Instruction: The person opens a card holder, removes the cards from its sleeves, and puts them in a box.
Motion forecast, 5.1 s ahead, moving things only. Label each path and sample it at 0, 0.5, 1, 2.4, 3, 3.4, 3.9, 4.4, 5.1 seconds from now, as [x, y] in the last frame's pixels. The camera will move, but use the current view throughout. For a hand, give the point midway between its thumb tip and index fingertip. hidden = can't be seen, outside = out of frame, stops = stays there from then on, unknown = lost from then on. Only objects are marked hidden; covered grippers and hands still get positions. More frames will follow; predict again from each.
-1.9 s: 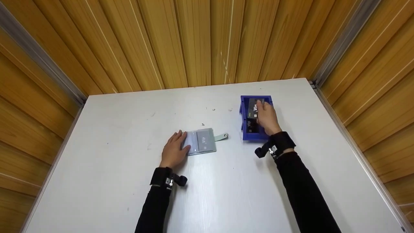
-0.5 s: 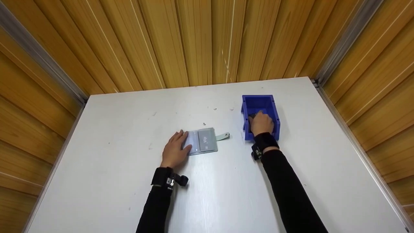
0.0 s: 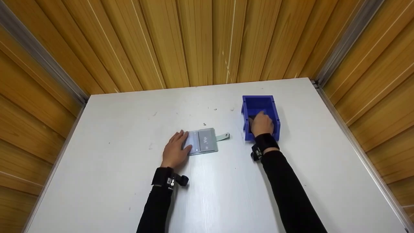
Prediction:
left hand: [192, 141] [193, 141] [192, 141] [191, 140] [185, 129] [191, 141] [191, 141] [190, 141] [200, 142]
right hand: [260, 118] [251, 105] [214, 127] [213, 144] [199, 142] [198, 145] [206, 142] [214, 142] [214, 142]

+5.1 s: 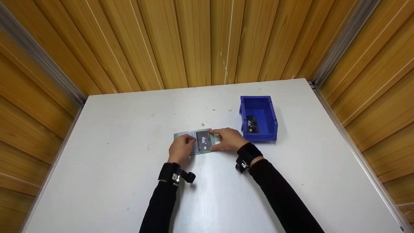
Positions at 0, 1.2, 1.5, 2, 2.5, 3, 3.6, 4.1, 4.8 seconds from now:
black VIP card: [204, 140] [204, 140] [201, 141] [189, 141] [192, 125] [192, 122] [195, 124] [197, 126] [204, 123]
left hand: [198, 142] [201, 144] [197, 145] [185, 145] [188, 131] [189, 128] [191, 129] [194, 132] [191, 134]
right hand: [212, 142] [212, 142] [212, 143] [212, 143] [212, 143] [213, 143] [209, 123] [201, 123] [208, 121]

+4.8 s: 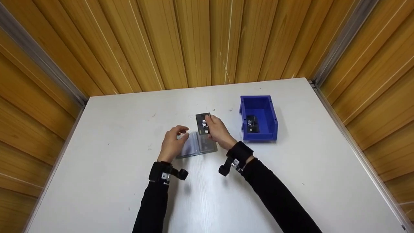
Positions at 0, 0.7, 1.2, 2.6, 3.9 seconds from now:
black VIP card: [204, 124] [237, 110] [256, 111] [251, 122] [253, 125]
left hand: [192, 134] [187, 143] stops
right hand: [208, 121] [243, 108] [262, 109] [260, 117] [217, 121]

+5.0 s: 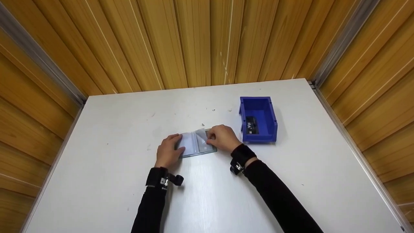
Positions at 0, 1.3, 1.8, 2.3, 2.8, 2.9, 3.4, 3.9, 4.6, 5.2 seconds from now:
left hand: [186, 143] [187, 139] [187, 143] [187, 143] [186, 144] [185, 144] [196, 143] [200, 144] [202, 149] [202, 148]
right hand: [211, 144] [197, 144] [203, 141] [208, 142] [211, 142] stops

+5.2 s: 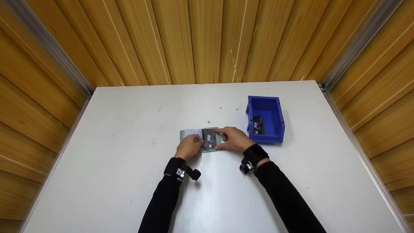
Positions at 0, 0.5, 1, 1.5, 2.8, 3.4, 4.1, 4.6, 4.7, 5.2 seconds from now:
black VIP card: [209, 138] [202, 139] [198, 137] [198, 123] [205, 127] [212, 123] [256, 112] [262, 113] [262, 114] [258, 121]
left hand: [207, 145] [200, 145] [196, 142] [195, 131] [202, 135] [198, 136] [194, 140] stops
right hand: [217, 141] [218, 141] [218, 141] [217, 141] [210, 124] [218, 121] [261, 111] [270, 112] [270, 113] [264, 118]

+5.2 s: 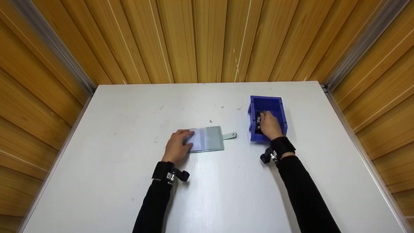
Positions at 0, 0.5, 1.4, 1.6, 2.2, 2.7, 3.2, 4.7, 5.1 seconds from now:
right hand: [266, 118] [264, 120] [265, 122] [265, 122] [264, 123] [266, 115] [232, 115] [217, 142] [214, 141]

